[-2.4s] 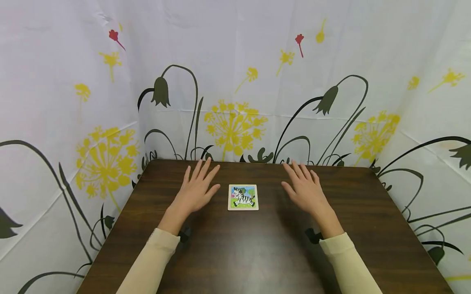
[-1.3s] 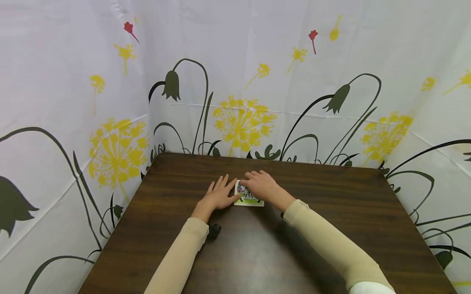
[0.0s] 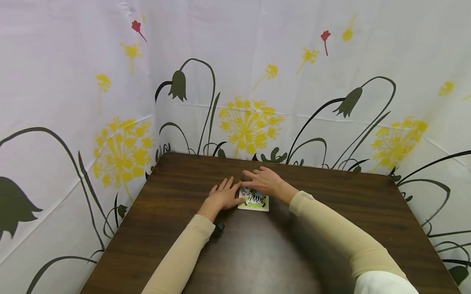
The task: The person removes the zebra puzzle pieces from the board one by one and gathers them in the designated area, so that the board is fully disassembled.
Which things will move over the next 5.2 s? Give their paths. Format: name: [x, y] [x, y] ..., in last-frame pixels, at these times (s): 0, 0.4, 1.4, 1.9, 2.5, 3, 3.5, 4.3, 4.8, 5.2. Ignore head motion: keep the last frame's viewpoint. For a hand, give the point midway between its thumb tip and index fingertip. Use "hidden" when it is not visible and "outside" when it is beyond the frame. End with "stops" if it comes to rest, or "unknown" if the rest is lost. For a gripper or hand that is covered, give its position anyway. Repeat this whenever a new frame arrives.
blue puzzle piece with zebra ear: hidden hidden [246, 190] [246, 188] [245, 187] [245, 187] [245, 188] [264, 177] [276, 177] [279, 183]
right hand: [238, 185] [238, 185] [236, 185] [236, 189] [234, 188] [235, 185] [238, 184] [258, 175] [270, 175] [272, 180]

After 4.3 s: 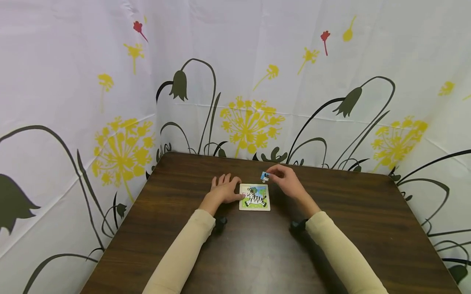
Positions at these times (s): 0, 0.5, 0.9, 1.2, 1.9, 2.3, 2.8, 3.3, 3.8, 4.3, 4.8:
blue puzzle piece with zebra ear: [265, 176] [277, 177] [279, 183] [280, 184] [280, 183] [279, 183] [278, 185] [281, 182] stops
right hand: [258, 174] [271, 174] [272, 179] [272, 179] [270, 182] [269, 184] [266, 179] [244, 189] [242, 190] stops

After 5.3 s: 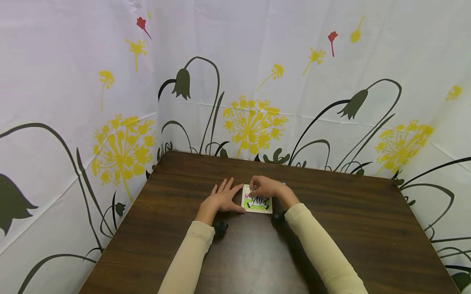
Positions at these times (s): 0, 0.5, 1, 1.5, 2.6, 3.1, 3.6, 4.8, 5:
blue puzzle piece with green tree: [255, 188] [255, 187] [256, 188] [256, 189] [262, 185] hidden hidden [295, 187] [296, 187]
right hand: [241, 192] [242, 190] [244, 188] [245, 187] [250, 180] [263, 181] [281, 177] [287, 186] [287, 188]

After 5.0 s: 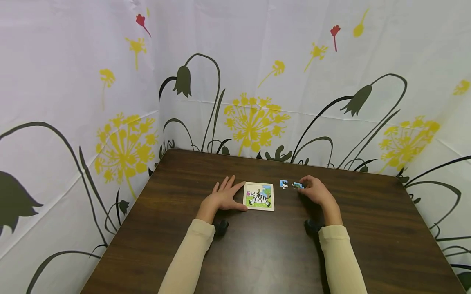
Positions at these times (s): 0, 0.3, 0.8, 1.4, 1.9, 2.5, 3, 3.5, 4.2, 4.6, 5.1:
blue and light green corner puzzle piece: [266, 189] [266, 189] [266, 189] [266, 189] [267, 190] [265, 191] [264, 189] [265, 188] [275, 182] [284, 183] [308, 180]
right hand: [289, 186] [289, 185] [289, 183] [262, 187] [254, 192] [253, 192] [253, 192] [253, 190] [264, 182] [274, 183] [297, 180]

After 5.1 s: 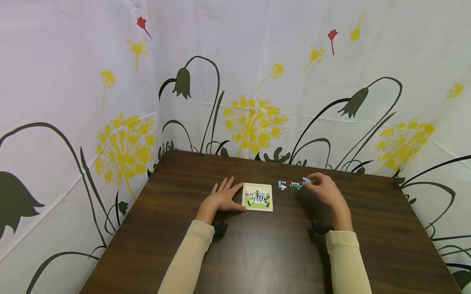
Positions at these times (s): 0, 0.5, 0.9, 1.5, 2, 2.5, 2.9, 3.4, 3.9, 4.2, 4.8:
right hand: [295, 181] [299, 185] [300, 186] [300, 188] [300, 187] [295, 183] [258, 188] [237, 194] stops

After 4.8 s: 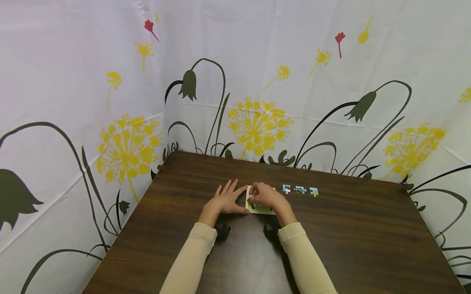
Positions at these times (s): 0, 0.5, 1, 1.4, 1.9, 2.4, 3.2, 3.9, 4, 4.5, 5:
puzzle piece with pink zebra muzzle: [251, 197] [252, 197] [252, 197] [253, 195] [255, 190] [259, 186] [287, 194] [285, 202] stops
right hand: [240, 198] [241, 198] [241, 198] [241, 197] [242, 191] [248, 186] [275, 193] [279, 199] stops

